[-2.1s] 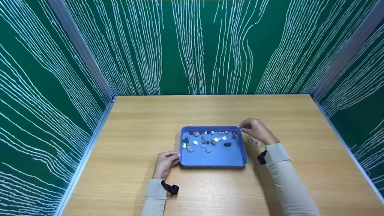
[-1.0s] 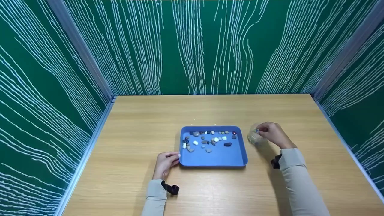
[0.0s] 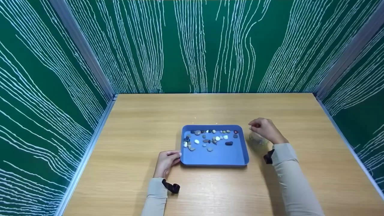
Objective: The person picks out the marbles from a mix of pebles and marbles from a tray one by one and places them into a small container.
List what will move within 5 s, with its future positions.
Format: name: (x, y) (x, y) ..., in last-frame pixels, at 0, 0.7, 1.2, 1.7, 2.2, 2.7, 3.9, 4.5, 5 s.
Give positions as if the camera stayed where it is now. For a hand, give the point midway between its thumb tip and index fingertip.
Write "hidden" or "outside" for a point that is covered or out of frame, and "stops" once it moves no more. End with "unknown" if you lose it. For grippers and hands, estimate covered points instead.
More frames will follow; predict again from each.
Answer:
right hand: (257, 125) (236, 123) (221, 126) (209, 129) (201, 132) (196, 135) (196, 139) (196, 139) (199, 136)

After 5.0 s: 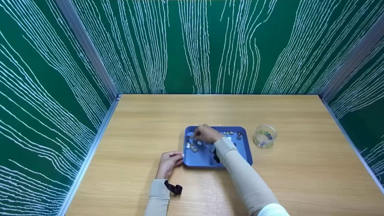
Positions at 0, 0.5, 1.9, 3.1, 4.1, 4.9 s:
dark green glass marble: (194, 137) (202, 134) (236, 131) (260, 130) (266, 131) hidden
right hand: (202, 137) (209, 135) (243, 129) (267, 129) (274, 131) (270, 131)

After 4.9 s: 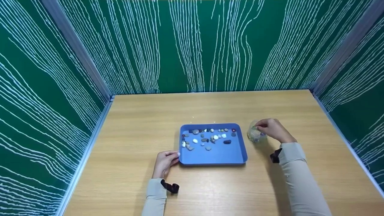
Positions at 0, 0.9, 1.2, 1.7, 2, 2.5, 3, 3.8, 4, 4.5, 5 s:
right hand: (264, 126) (246, 121) (238, 122) (222, 125) (214, 125) (204, 127) (196, 132) (192, 138) (191, 139) (192, 140) (196, 137)

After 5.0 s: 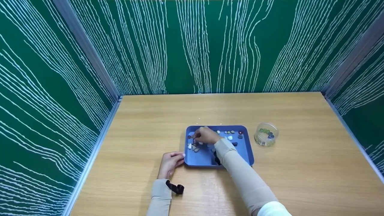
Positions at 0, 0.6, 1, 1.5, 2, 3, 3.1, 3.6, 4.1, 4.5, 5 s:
dark blue glass marble: (194, 139) (201, 134) (206, 131) (217, 131) (231, 131) (253, 129) (256, 129) (261, 129) (264, 129) stops
right hand: (202, 138) (208, 134) (213, 131) (225, 131) (238, 131) (261, 128) (263, 128) (270, 128) (271, 128) stops

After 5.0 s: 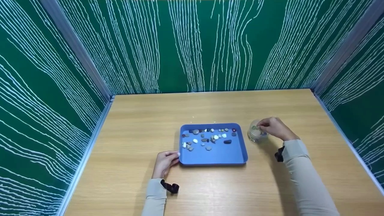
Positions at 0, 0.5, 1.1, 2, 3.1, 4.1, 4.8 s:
right hand: (266, 126) (263, 125) (256, 123) (228, 121) (200, 128) (192, 135) (192, 139)

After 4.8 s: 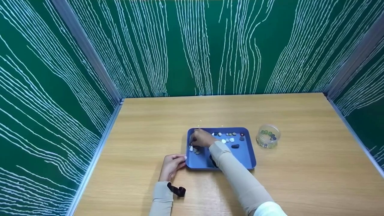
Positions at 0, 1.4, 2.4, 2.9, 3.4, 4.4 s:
dark red glass marble: (191, 140) (199, 137) (221, 131) (234, 129) (247, 129) (265, 131)
right hand: (199, 143) (207, 137) (228, 130) (241, 129) (255, 128) (273, 129)

